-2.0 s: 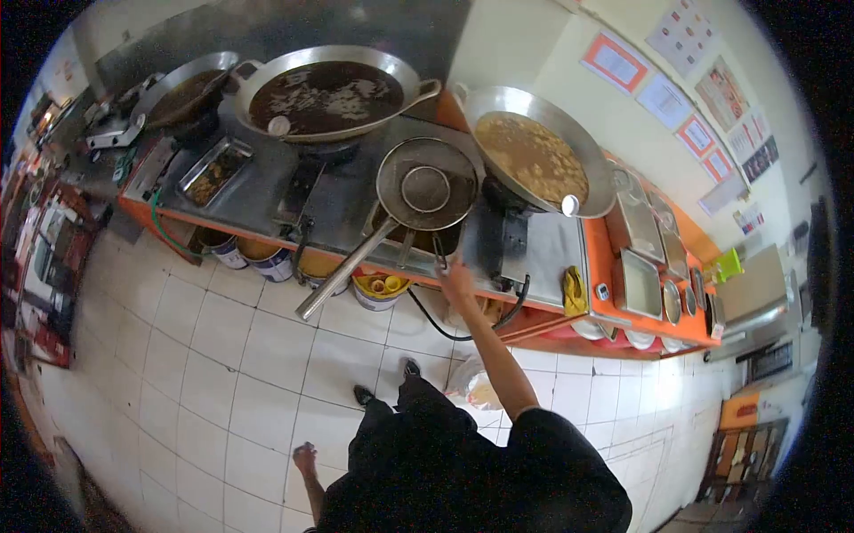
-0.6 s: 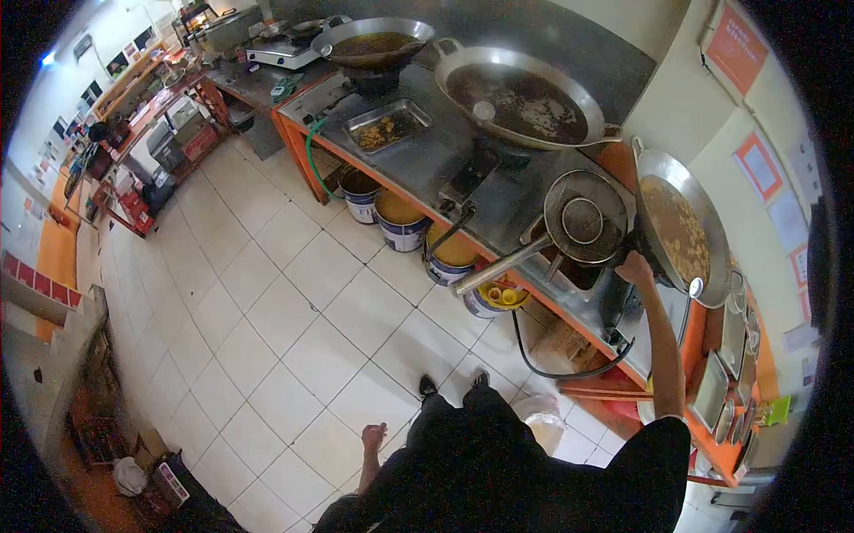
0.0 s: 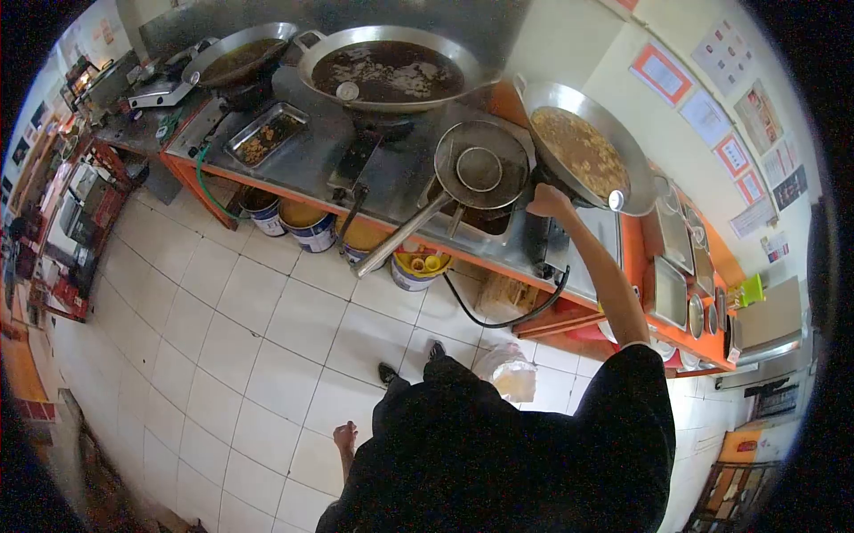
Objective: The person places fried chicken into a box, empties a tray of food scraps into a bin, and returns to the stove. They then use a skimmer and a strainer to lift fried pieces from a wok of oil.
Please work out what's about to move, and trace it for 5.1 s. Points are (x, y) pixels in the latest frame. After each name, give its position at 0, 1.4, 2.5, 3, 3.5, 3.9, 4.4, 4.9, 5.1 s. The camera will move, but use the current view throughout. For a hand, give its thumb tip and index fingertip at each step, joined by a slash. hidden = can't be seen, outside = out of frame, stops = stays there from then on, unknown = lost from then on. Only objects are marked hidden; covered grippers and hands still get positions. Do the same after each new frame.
left hand: (352, 422)/(351, 425) (356, 415)/(358, 423) (290, 445)/(302, 453) (178, 423)/(187, 430) (122, 383)/(130, 393) (100, 346)/(103, 354) (57, 280)/(60, 282) (46, 261)/(49, 264) (47, 253)/(49, 256)
right hand: (532, 207)/(540, 203) (502, 237)/(512, 232) (260, 313)/(267, 315) (173, 313)/(186, 321) (105, 296)/(114, 304) (87, 289)/(93, 291) (57, 278)/(60, 275) (49, 265)/(51, 261) (43, 254)/(44, 250)

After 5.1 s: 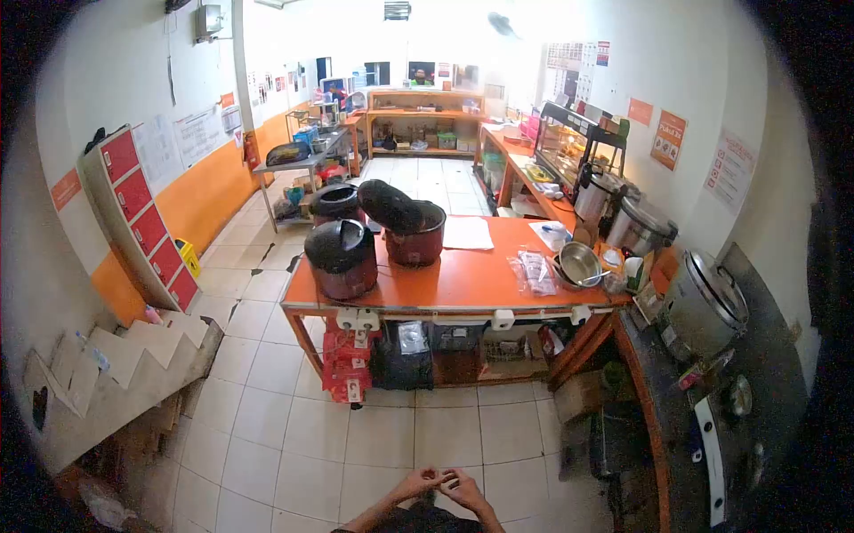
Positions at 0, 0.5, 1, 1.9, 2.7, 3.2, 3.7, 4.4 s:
left hand: (443, 480)/(437, 478) (394, 422)/(397, 425) (256, 344)/(260, 350) (260, 214)/(260, 215) (349, 175)/(345, 177) (404, 168)/(400, 169) (456, 153)/(454, 154) (480, 153)/(478, 154)
right hand: (438, 487)/(445, 474) (392, 427)/(398, 421) (254, 351)/(259, 352) (274, 222)/(278, 225) (376, 189)/(371, 192) (422, 186)/(419, 194) (484, 165)/(480, 173) (538, 106)/(539, 105)

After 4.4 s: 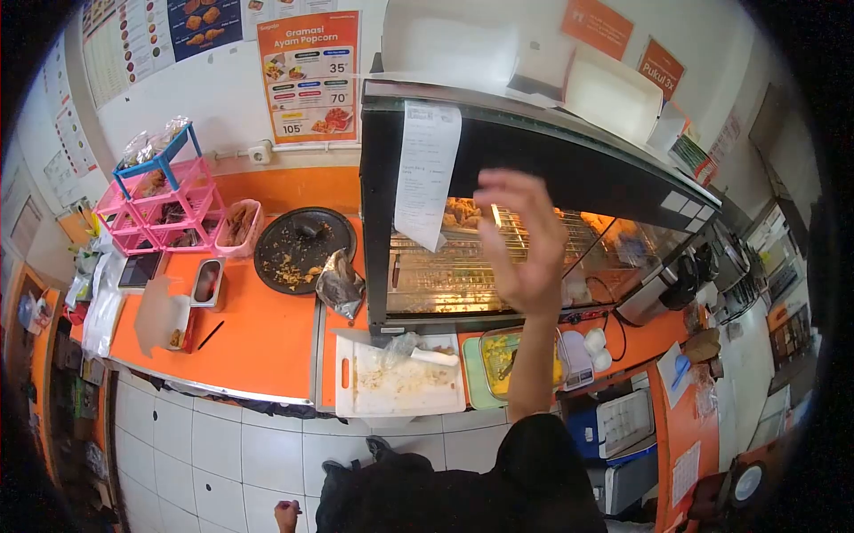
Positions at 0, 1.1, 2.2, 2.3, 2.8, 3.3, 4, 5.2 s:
left hand: (294, 501)/(296, 508) (297, 495)/(296, 499) (237, 521)/(238, 522) (230, 529)/(230, 529) (227, 532)/(227, 532) outside outside outside
right hand: (488, 226)/(484, 204) (415, 279)/(401, 265) (247, 532)/(237, 522) outside/(236, 531) outside outside outside unknown

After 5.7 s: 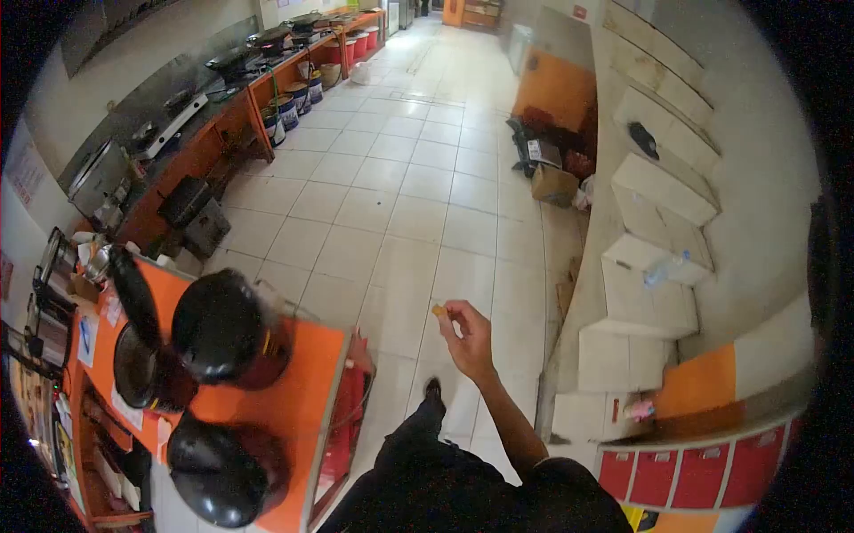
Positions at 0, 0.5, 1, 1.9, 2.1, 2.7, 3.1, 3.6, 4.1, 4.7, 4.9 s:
small fried chicken piece: (438, 310) (441, 57) hidden hidden hidden hidden hidden hidden hidden hidden hidden
left hand: (350, 474)/(348, 477) (395, 315)/(394, 321) (379, 223)/(382, 230) (348, 71)/(347, 77) (347, 92)/(346, 98) (326, 61)/(326, 64) (327, 64)/(328, 66) (331, 52)/(332, 54) (339, 50)/(339, 52) (339, 53)/(340, 56) (346, 64)/(348, 66)
right hand: (441, 319)/(445, 313) (445, 58)/(443, 51) (421, 7)/(419, 5) (405, 91)/(408, 96) (393, 78)/(394, 82) (348, 45)/(347, 47) (334, 35)/(334, 36) (331, 34)/(330, 35) (331, 34)/(331, 35) (321, 30)/(320, 30) (318, 25)/(317, 25)

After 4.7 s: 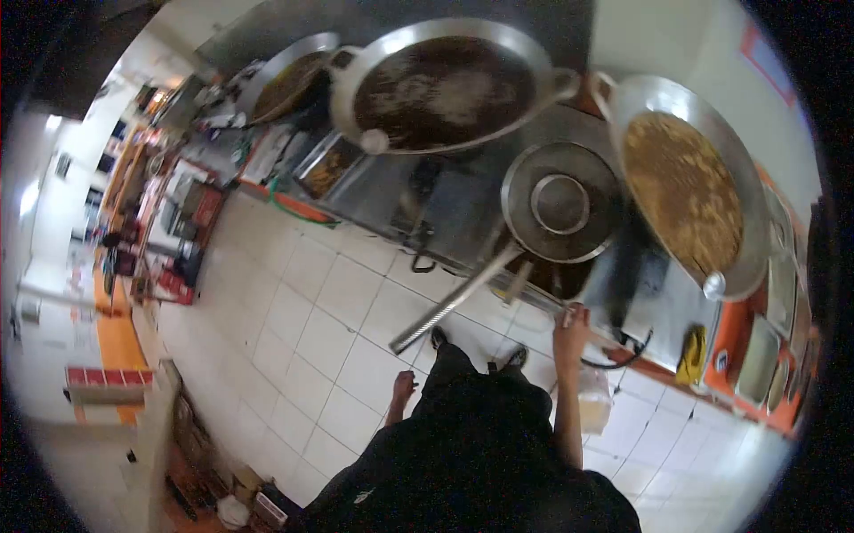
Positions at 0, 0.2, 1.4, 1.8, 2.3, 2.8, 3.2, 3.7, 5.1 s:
rectangular steel tray: (328, 164) (328, 164) (328, 164) (327, 163) (315, 166) (325, 169) (325, 169) (325, 169) (315, 175)
left hand: (408, 371)/(411, 372) (403, 380)/(404, 382) (282, 318)/(287, 320) (277, 299)/(280, 298) unknown
right hand: (559, 312)/(564, 305) (520, 296)/(523, 292) (319, 185)/(321, 181) (333, 173)/(335, 165) (317, 173)/(319, 166) (308, 184)/(311, 179) (299, 184)/(301, 182) (257, 236)/(260, 231) (310, 205)/(310, 207)

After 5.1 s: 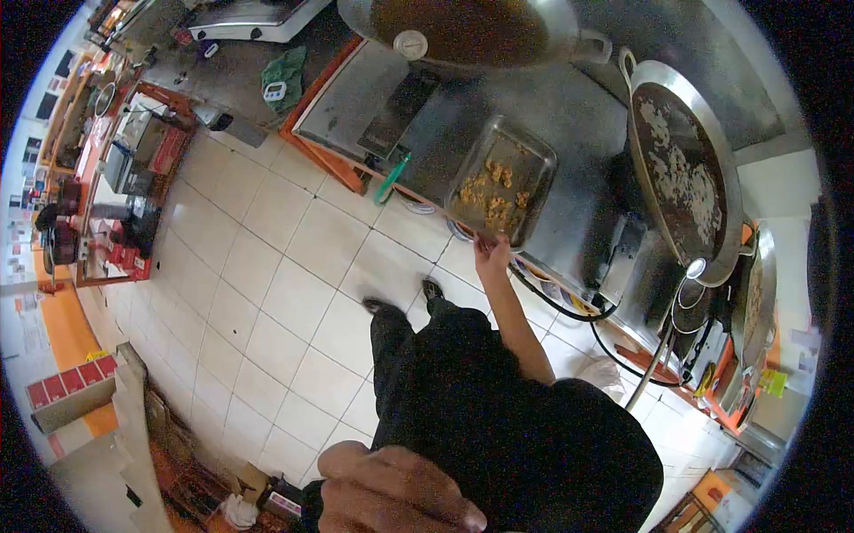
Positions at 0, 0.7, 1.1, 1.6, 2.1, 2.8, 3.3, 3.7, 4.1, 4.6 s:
rectangular steel tray: (502, 183) (443, 225) (278, 213) (200, 176) (184, 160) (177, 158) (192, 136) (213, 102) (192, 101) (199, 98)
gray trash bin lid: hidden (210, 111) (210, 111) (210, 111) (210, 111) (206, 103) (192, 93) stops
left hand: outside (171, 273)/(177, 261) (246, 359)/(247, 367) (151, 234)/(155, 235) (172, 128)/(173, 128) (194, 99)/(195, 99) (183, 79)/(188, 77) (183, 75)/(189, 74) stops
right hand: (499, 233)/(492, 231) (437, 296)/(442, 286) (287, 267)/(290, 265) (217, 181)/(220, 187) (190, 177)/(193, 182) (176, 184)/(176, 188) (188, 147)/(194, 153) (209, 95)/(214, 96) (191, 99)/(194, 94) (195, 96)/(199, 94)

